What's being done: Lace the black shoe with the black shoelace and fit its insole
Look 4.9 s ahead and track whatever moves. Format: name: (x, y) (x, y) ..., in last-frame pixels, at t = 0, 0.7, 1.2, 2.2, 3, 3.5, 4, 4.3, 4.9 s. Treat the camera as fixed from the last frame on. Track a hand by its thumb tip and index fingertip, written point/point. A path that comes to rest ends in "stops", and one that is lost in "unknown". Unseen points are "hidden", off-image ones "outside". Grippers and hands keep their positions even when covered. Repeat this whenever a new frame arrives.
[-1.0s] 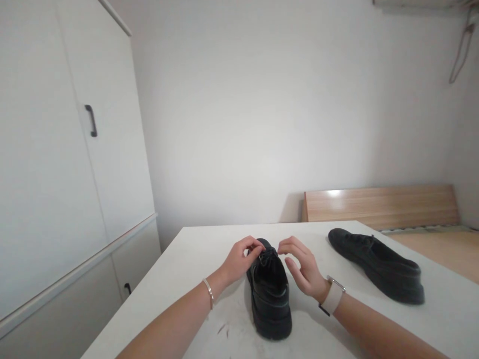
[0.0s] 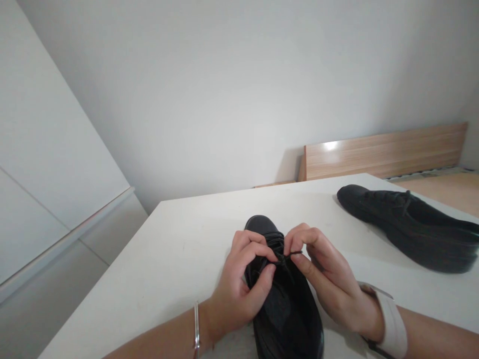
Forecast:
black shoelace: (281, 255) (279, 262) (281, 266) (273, 267) (275, 268) (276, 267) (271, 265) (270, 265) (275, 261)
left hand: (270, 264)/(277, 264) (266, 276)/(272, 294) (264, 265)/(268, 263) (252, 255)/(240, 252) (245, 252)/(241, 258) (243, 251)/(242, 257) (257, 266)/(249, 273) (247, 265)/(248, 271) (242, 249)/(232, 250)
right hand: (296, 250)/(294, 255) (293, 248)/(287, 252) (292, 252)/(290, 259) (292, 252)/(282, 231) (295, 238)/(294, 244) (300, 242)/(294, 251) (280, 259)/(283, 260) (284, 253)/(287, 259) (308, 223)/(306, 227)

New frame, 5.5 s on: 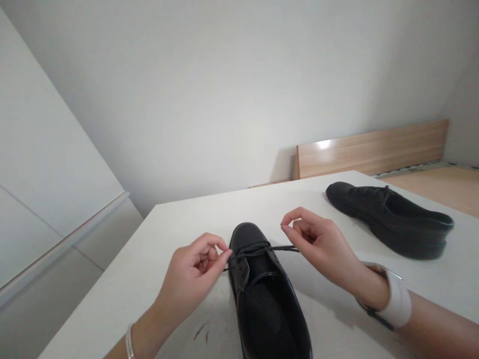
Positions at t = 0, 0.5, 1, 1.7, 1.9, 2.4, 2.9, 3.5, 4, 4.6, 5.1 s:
black shoelace: (256, 251) (253, 253) (254, 253) (254, 251) (252, 249) (251, 249) (249, 246) (258, 247) (253, 249) (261, 239) (250, 238)
left hand: (230, 250)/(224, 254) (240, 254)/(237, 257) (236, 254)/(237, 258) (236, 251)/(233, 259) (230, 244)/(225, 251) (231, 256)/(229, 251) (217, 249)/(211, 240) (213, 239)/(229, 245) (235, 251)/(242, 254) (215, 233)/(218, 225) (226, 239)/(229, 252)
right hand: (280, 227)/(283, 232) (266, 246)/(268, 249) (269, 242)/(274, 246) (273, 236)/(277, 246) (279, 225)/(288, 242) (270, 245)/(266, 233) (285, 219)/(280, 216) (318, 205)/(306, 205) (266, 243)/(260, 241) (285, 219)/(286, 225) (276, 236)/(270, 233)

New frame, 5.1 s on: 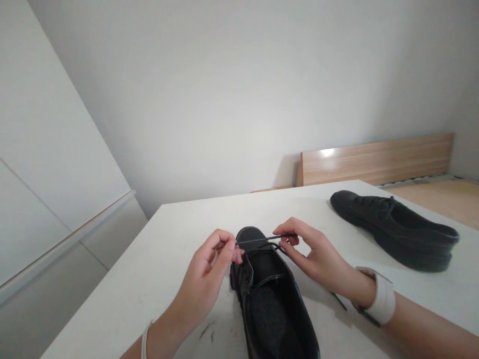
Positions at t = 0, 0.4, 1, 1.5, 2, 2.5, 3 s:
black leather shoe: (272, 297) (272, 297) (272, 297) (272, 297) (272, 297) (267, 300) (268, 313)
black shoelace: (258, 240) (258, 245) (260, 199) hidden hidden hidden hidden
left hand: (236, 240)/(238, 253) (234, 256)/(231, 257) (181, 212)/(182, 228) (161, 213)/(187, 227) (137, 255)/(144, 270) outside/(239, 295) outside/(239, 295)
right hand: (283, 240)/(277, 237) (278, 246)/(275, 246) (328, 199)/(324, 198) (255, 203)/(248, 202) (245, 322)/(229, 322) (291, 332)/(279, 341) (264, 304)/(260, 316)

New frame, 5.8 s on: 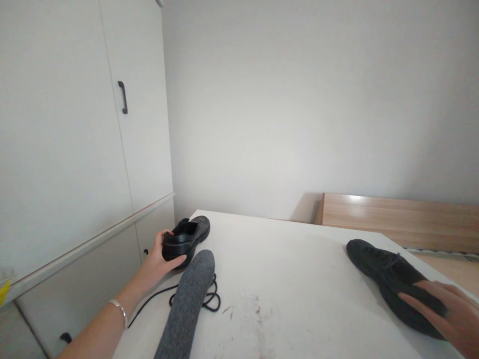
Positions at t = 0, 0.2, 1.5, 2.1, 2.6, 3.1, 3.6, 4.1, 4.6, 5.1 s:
black leather shoe: hidden (390, 293) (297, 264) stops
black shoelace: (389, 261) (389, 261) (291, 260) (286, 262) (290, 257) (285, 258) (283, 259) stops
left hand: (184, 252)/(174, 235) (183, 255)/(174, 237) (288, 275)/(292, 260) (285, 269)/(292, 258) (280, 258)/(281, 266) (263, 241)/(277, 256) (277, 260)/(275, 264) (272, 247)/(266, 253) (269, 243)/(268, 254) (273, 255)/(269, 260)

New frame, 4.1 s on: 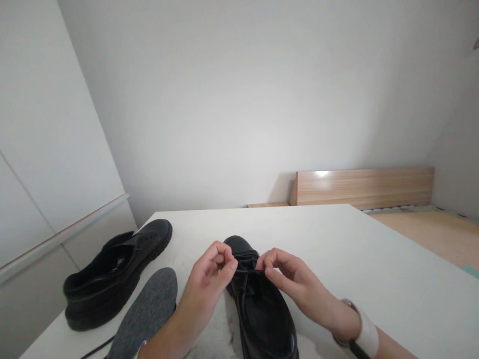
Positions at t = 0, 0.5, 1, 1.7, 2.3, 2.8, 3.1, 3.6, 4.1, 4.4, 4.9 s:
left hand: (238, 259)/(232, 267) (234, 255)/(235, 268) (242, 265)/(238, 272) (237, 261)/(236, 270) (237, 267)/(238, 251) (230, 266)/(231, 256) (225, 263)/(225, 253) (223, 249)/(222, 245) (236, 259)/(234, 263) (237, 261)/(237, 267) (229, 272)/(228, 261)
right hand: (264, 266)/(267, 277) (285, 247)/(276, 253) (260, 263)/(260, 262) (262, 262)/(268, 270) (262, 265)/(265, 271) (278, 254)/(280, 250) (270, 258)/(271, 251) (291, 243)/(284, 245) (260, 263)/(259, 261) (264, 260)/(265, 265) (265, 260)/(270, 260)

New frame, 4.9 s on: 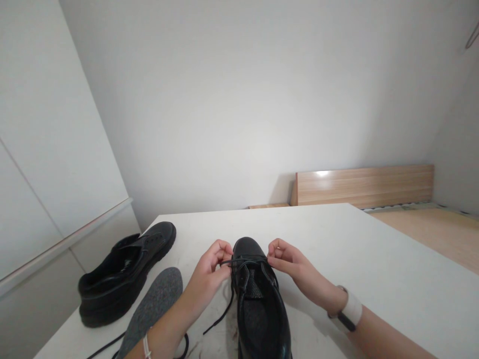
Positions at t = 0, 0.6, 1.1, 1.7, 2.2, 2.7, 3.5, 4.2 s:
black shoelace: (251, 261) (255, 256) (255, 259) (262, 255) (252, 257) (250, 254) (249, 243) (267, 250)
left hand: (233, 269)/(232, 259) (230, 252)/(229, 254) (243, 264)/(233, 280) (204, 234)/(213, 285) (238, 256)/(243, 259) (232, 254)/(235, 255) (212, 238)/(214, 239) (213, 260)/(212, 275)
right hand: (266, 257)/(272, 258) (280, 240)/(282, 244) (268, 269)/(277, 272) (309, 223)/(297, 260) (264, 254)/(263, 260) (264, 251)/(258, 251) (277, 242)/(278, 247) (331, 219)/(327, 224)

